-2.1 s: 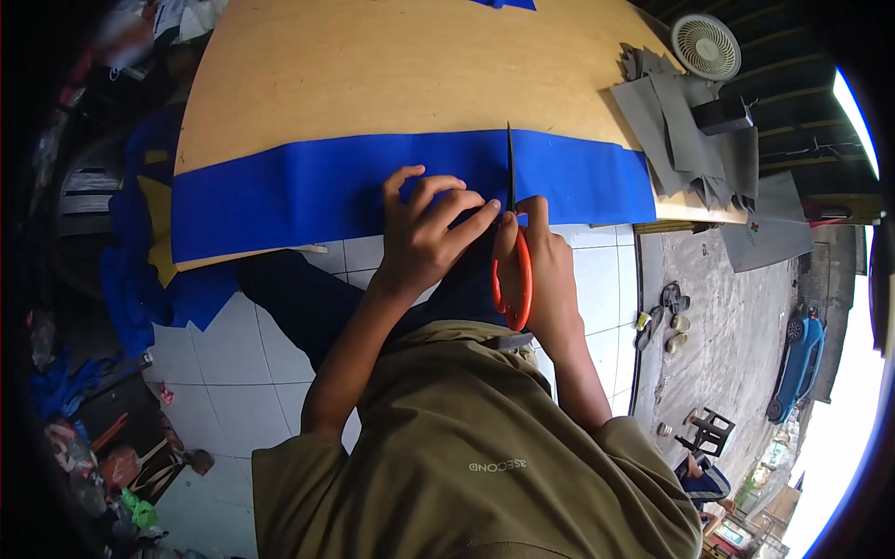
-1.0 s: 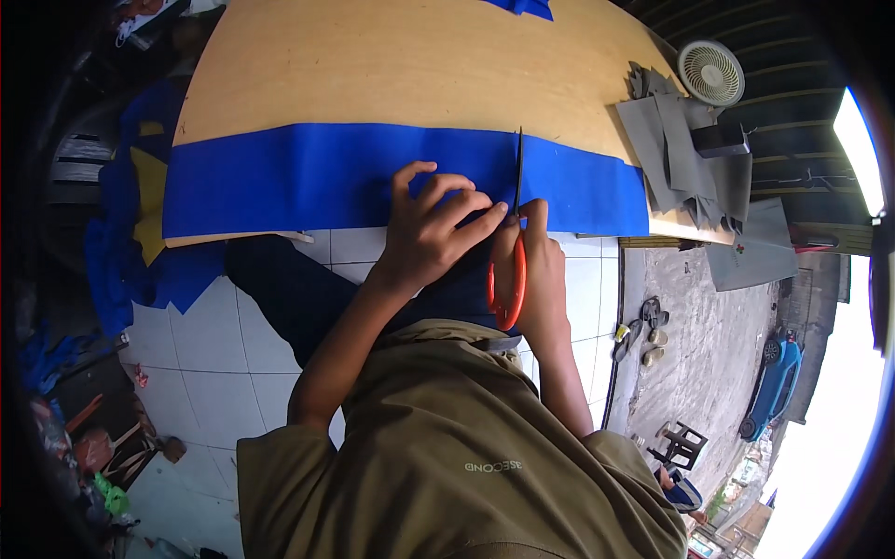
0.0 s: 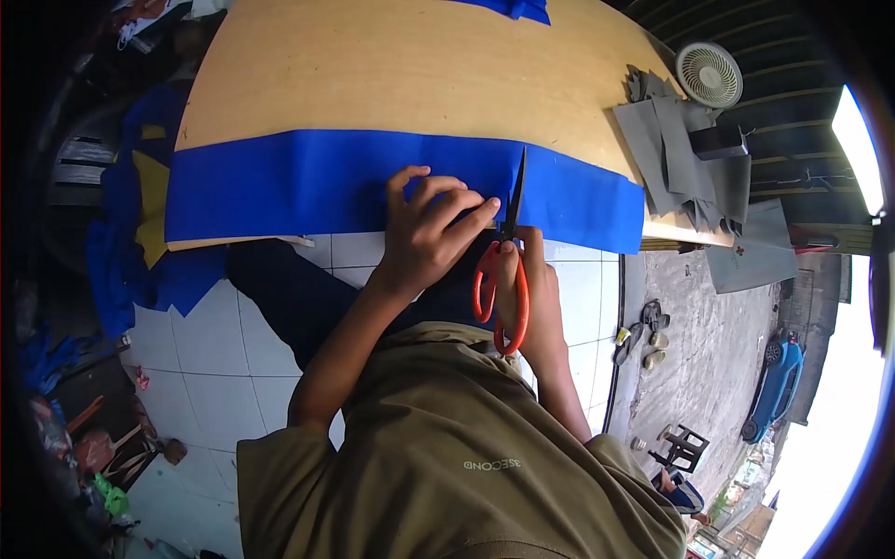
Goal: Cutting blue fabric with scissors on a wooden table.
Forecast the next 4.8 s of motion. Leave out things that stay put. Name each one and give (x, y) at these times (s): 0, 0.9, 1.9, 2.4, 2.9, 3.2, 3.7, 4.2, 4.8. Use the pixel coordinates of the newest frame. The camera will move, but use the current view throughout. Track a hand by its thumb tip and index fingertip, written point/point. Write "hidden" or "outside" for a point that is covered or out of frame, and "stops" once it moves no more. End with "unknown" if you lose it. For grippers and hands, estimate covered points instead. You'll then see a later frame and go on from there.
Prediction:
orange-handled scissors: (506, 252) (508, 249) (502, 250) (505, 247) (520, 245) (618, 245) (712, 259) (588, 103) (578, 87)
long blue fabric strip: (343, 182) (343, 184) (343, 184) (343, 184) (345, 184) (336, 183) (327, 140) (315, 136) (326, 140)
right hand: (502, 243)/(510, 236) (500, 239)/(510, 233) (500, 242)/(512, 234) (502, 240)/(513, 231) (504, 235)/(505, 239) (576, 256)/(568, 243) (665, 259)/(658, 244) (548, 108)/(545, 84) (575, 190)/(567, 164)

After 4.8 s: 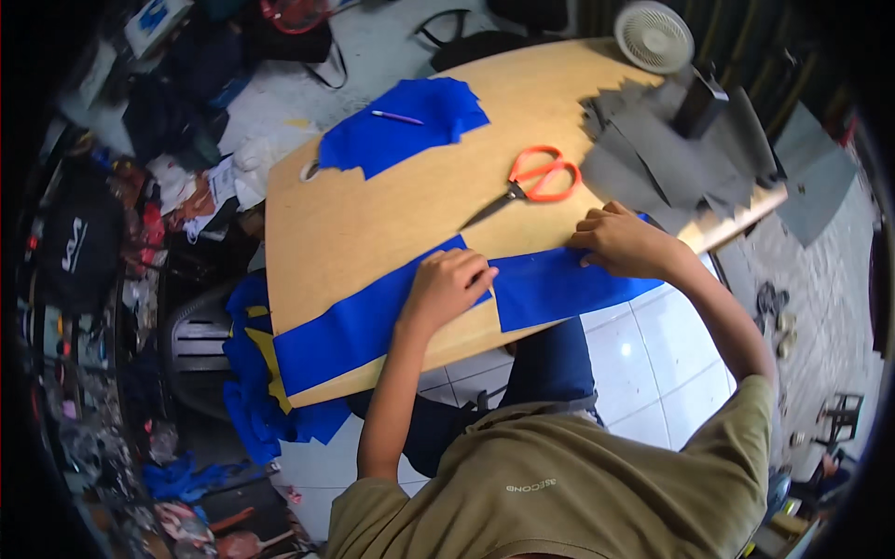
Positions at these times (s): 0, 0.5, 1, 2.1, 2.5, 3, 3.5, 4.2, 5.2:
short blue fabric piece: (573, 279) (400, 136) (398, 137) (394, 143) (416, 129) (420, 126) (407, 126) stops
left hand: (492, 270)/(477, 273) (489, 258)/(476, 267) (487, 259)/(476, 267) (489, 257)/(480, 264) (491, 255)/(481, 263) (488, 253)/(474, 265) (490, 252)/(480, 259) (486, 289)/(471, 274) (547, 292)/(514, 253)
right hand: (583, 263)/(567, 243) (393, 126)/(384, 112) (383, 132)/(384, 121) (399, 142)/(398, 127) (404, 121)/(399, 107) (390, 137)/(386, 114) (428, 128)/(407, 101) (566, 184)/(543, 173) (454, 93)/(445, 91)

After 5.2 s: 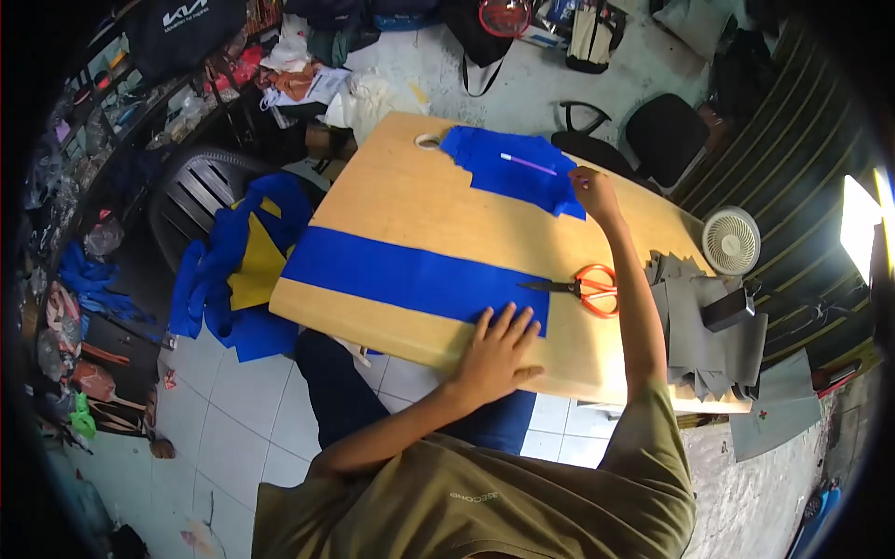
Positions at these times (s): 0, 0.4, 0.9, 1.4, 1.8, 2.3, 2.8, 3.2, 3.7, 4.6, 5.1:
long blue fabric strip: (417, 279) (419, 288) (444, 297) (444, 299) (453, 301) stops
short blue fabric piece: (522, 172) (522, 172) (522, 172) (522, 172) (517, 169) (524, 164) (521, 198) (529, 316) (532, 323) stops
purple pen: (529, 164) (521, 162) (587, 125) (533, 151) (532, 153) (541, 138) (542, 145) (560, 273) (561, 292) (568, 294) (571, 289)
left hand: (540, 370)/(535, 324) (545, 378)/(549, 340) (582, 392)/(593, 363) (579, 369)/(582, 361) (578, 364)/(581, 342) (581, 366)/(584, 346) (583, 363)/(585, 344) (570, 385)/(574, 355) (528, 384)/(540, 365) unknown
right hand: (571, 179)/(565, 172) (536, 168)/(543, 160) (570, 142)/(574, 143) (536, 172)/(544, 163) (537, 173)/(544, 164) (545, 152)/(551, 146) (540, 169)/(543, 164) (573, 291)/(578, 287) (565, 314)/(571, 302) stops

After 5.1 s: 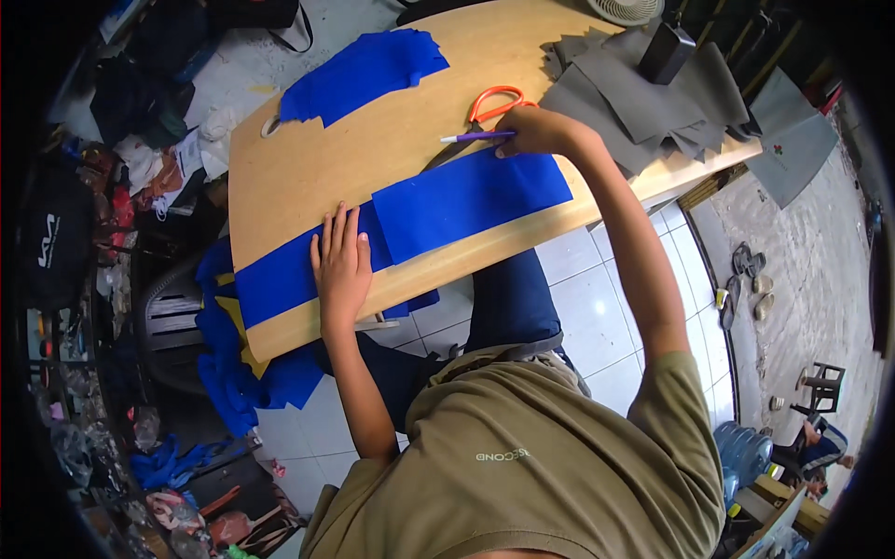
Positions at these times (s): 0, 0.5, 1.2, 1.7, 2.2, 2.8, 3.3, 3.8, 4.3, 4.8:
purple pen: (477, 137) (474, 142) (498, 132) (402, 201) (406, 206) (415, 209) (417, 209) (448, 176) (453, 180) (477, 172)
right hand: (499, 157)/(500, 144) (490, 158)/(493, 146) (503, 166)/(503, 157) (433, 208)/(427, 192) (438, 215)/(431, 195) (446, 217)/(434, 198) (448, 216)/(437, 197) (475, 193)/(474, 171) (481, 198)/(479, 174) (497, 188)/(486, 164)

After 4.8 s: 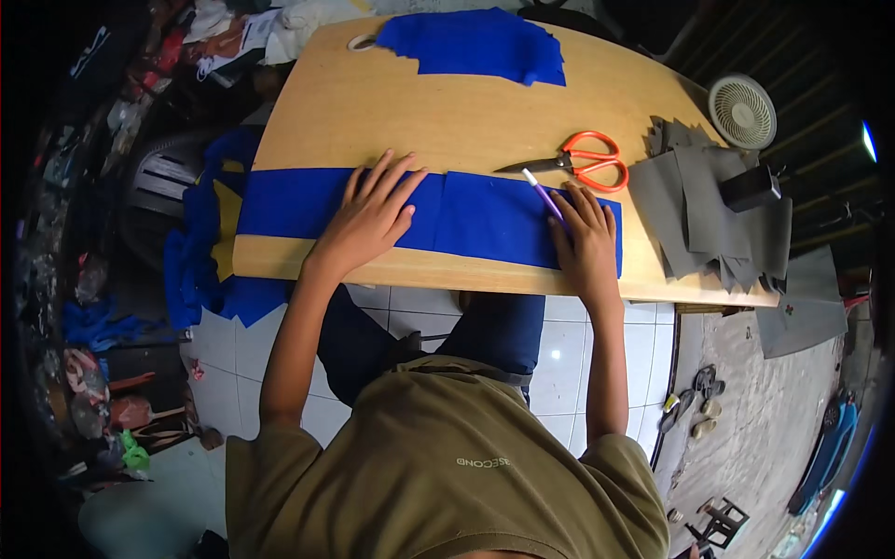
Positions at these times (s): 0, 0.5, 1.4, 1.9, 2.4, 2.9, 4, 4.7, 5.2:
purple pen: (544, 196) (550, 195) (467, 221) (468, 220) (506, 125) (504, 136) (500, 139) (519, 249) (513, 248)
left hand: (408, 205)/(421, 168) (415, 222)/(452, 206) (417, 221)/(446, 215) (412, 223)/(440, 222) (411, 221)/(451, 214) (413, 222)/(452, 215) (413, 223)/(453, 215) stops
right hand: (554, 221)/(557, 193) (563, 221)/(562, 192) (496, 235)/(478, 207) (496, 232)/(479, 205) (493, 159)/(481, 158) (461, 151)/(463, 159) (458, 157)/(465, 167) (463, 246)/(477, 240) (463, 249)/(476, 243)

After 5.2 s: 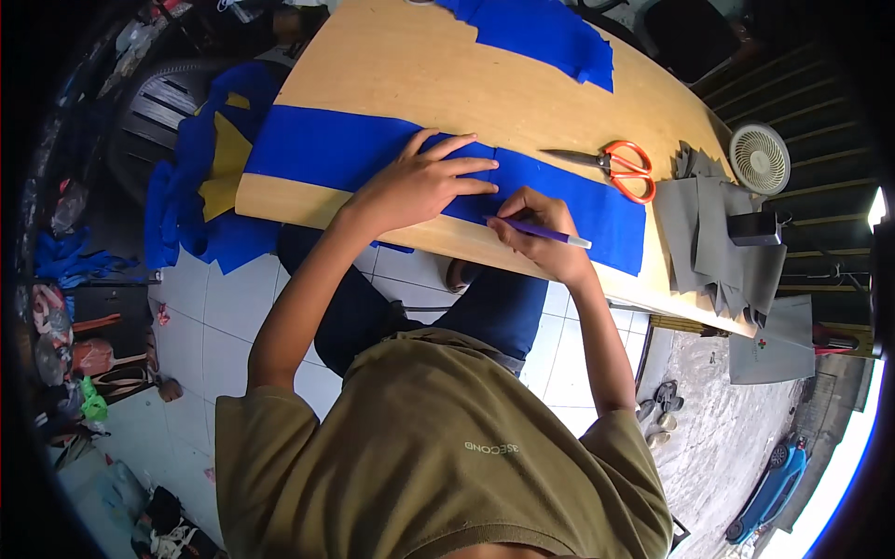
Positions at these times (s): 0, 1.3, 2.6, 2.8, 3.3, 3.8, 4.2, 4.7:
orange-handled scissors: (608, 165) (608, 165) (608, 165) (608, 165) (608, 165) (608, 165) (622, 169) (638, 163)
long blue fabric strip: (436, 172) (436, 172) (436, 172) (436, 172) (436, 172) (436, 172) (462, 172) (453, 155)
short blue fabric piece: (569, 210) (569, 210) (590, 44) (550, 31) stops
purple pen: (541, 232) (579, 192) outside outside (523, 7) (534, 14) stops
left hand: (445, 193)/(485, 186) (457, 193)/(486, 190) (450, 193)/(479, 158) (451, 199)/(479, 163) (452, 199)/(479, 168) (443, 174)/(460, 140) (439, 164)/(445, 141) (440, 165)/(439, 128)
right hand: (492, 223)/(505, 220) (534, 172)/(532, 179) (553, 19)/(554, 11) (520, 9)/(522, 2) (517, 27)/(531, 17) (515, 28)/(526, 7) (623, 159)/(601, 133) (626, 162)/(626, 128)

